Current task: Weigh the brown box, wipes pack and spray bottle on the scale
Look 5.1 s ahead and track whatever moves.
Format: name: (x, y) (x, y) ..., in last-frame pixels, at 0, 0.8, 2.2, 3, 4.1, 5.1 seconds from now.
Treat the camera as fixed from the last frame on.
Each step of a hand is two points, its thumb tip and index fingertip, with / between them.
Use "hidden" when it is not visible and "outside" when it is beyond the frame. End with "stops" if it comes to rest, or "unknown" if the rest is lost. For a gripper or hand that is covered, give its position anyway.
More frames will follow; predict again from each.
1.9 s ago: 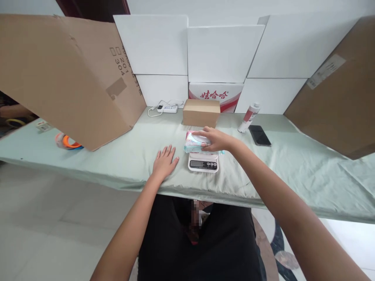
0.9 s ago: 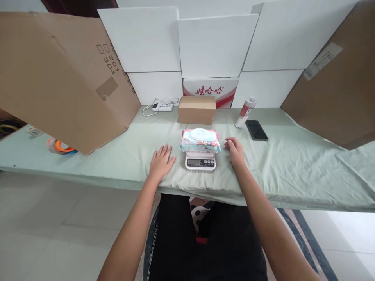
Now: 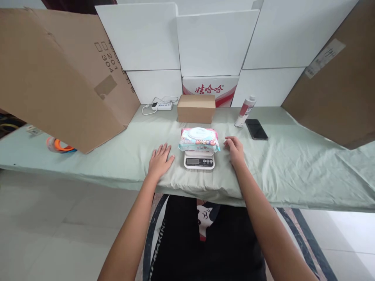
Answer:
pastel wet wipes pack: (199, 139) (199, 139) (198, 137) (250, 135) (248, 143) (248, 143)
white spray bottle with red label: (245, 112) (245, 112) (245, 112) (245, 112) (243, 108) (202, 129)
right hand: (228, 139)/(225, 140) (228, 140)/(225, 141) (204, 147)/(201, 132) (247, 138)/(260, 134) (236, 114)/(240, 109) (197, 135)/(202, 134)

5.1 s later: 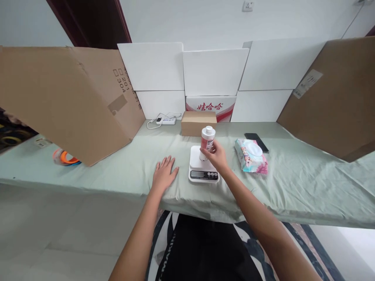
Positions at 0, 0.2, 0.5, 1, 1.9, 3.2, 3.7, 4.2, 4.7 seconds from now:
white spray bottle with red label: (207, 142) (207, 142) (207, 142) (207, 142) (207, 142) (248, 125) stops
right hand: (201, 148)/(206, 147) (201, 150)/(205, 145) (204, 153)/(208, 143) (204, 154)/(207, 143) (202, 154)/(204, 148) (242, 137)/(244, 134) (224, 128)/(227, 124) (214, 130)/(217, 125) (222, 140)/(229, 126)

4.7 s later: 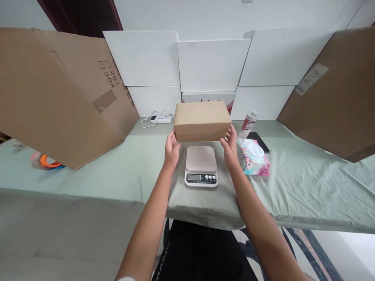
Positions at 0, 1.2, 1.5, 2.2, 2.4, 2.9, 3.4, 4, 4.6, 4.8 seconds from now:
pastel wet wipes pack: (253, 157) (253, 157) (253, 157) (253, 157) (253, 157) (253, 157) (253, 157) (249, 153) (232, 147) (212, 144)
small brown cardboard box: (202, 121) (206, 146) (206, 146) (206, 147) (204, 136) (192, 118) stops
left hand: (181, 143)/(175, 130) (181, 168)/(173, 151) (180, 167)/(173, 151) (182, 167)/(177, 151) (180, 156)/(176, 139) (180, 131)/(174, 118) (178, 132)/(170, 123) (175, 133)/(170, 123) stops
right hand: (221, 140)/(228, 125) (232, 166)/(241, 152) (233, 165)/(241, 152) (227, 165)/(238, 148) (225, 151)/(234, 135) (206, 122)/(210, 115) (215, 113)/(217, 106) (239, 161)/(262, 149) (238, 150)/(238, 144) (216, 151)/(220, 136)

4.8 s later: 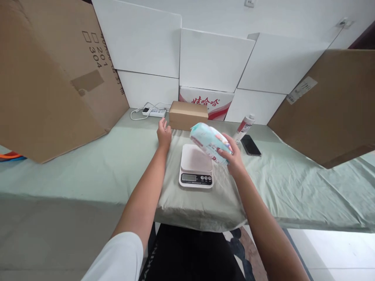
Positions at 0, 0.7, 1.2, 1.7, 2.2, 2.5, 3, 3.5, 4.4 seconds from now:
pastel wet wipes pack: (211, 143) (195, 151) (197, 151) (199, 154) (199, 154) (196, 153) (195, 154) (237, 157) (247, 161)
left hand: (169, 127)/(166, 117) (170, 124)/(166, 116) (171, 124)/(169, 117) (181, 132)/(184, 132) (181, 132)/(183, 132) (180, 130)/(182, 131) stops
right hand: (216, 150)/(220, 136) (203, 161)/(201, 142) (205, 163)/(204, 142) (226, 139)/(212, 134) (225, 148)/(212, 138) (199, 167)/(196, 141) (194, 162)/(188, 143) (233, 151)/(233, 149) unknown

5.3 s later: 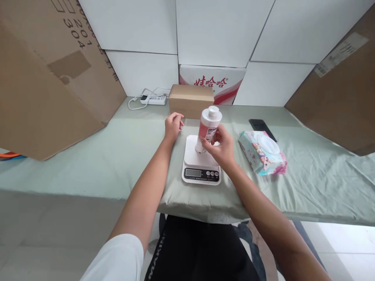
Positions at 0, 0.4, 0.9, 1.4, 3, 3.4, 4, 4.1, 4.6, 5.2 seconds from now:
white spray bottle with red label: (207, 130) (209, 128) (208, 129) (208, 129) hidden (261, 113) stops
small brown cardboard box: (191, 101) (191, 101) (191, 101) (191, 101) (191, 101) (191, 101) (191, 101) (191, 101) (193, 101) (212, 127)
left hand: (181, 117)/(184, 118) (181, 117)/(184, 118) (181, 117)/(183, 119) (181, 117)/(183, 119) (179, 117)/(182, 118) (179, 116)/(182, 118) (179, 117)/(182, 118) (176, 117)/(179, 115) (178, 114)/(175, 101) (179, 156)/(173, 140)
right hand: (202, 139)/(209, 133) (202, 139)/(207, 131) (235, 130)/(234, 138) (232, 128)/(229, 138) unknown

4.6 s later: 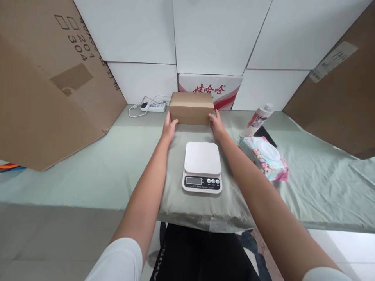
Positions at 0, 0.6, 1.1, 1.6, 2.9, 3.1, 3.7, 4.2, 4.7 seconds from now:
pastel wet wipes pack: (264, 158) (264, 158) (264, 158) (264, 158) (264, 158) (264, 158) (260, 155) (250, 152) (198, 148)
small brown cardboard box: (192, 108) (211, 135) (210, 143) (210, 144) (184, 114) stops
left hand: (178, 121)/(175, 108) (178, 165)/(173, 148) (179, 172)/(171, 153) (172, 167)/(163, 150) (170, 128)/(163, 112) (174, 129)/(159, 115) (169, 128)/(163, 118) (164, 127)/(158, 118) (183, 133)/(188, 130)
right hand: (207, 112)/(212, 108) (232, 163)/(245, 142) (232, 171)/(243, 152) (247, 168)/(255, 150) (206, 116)/(205, 111) (210, 112)/(210, 104) (250, 166)/(275, 150) (259, 154)/(251, 144) (207, 162)/(205, 129)

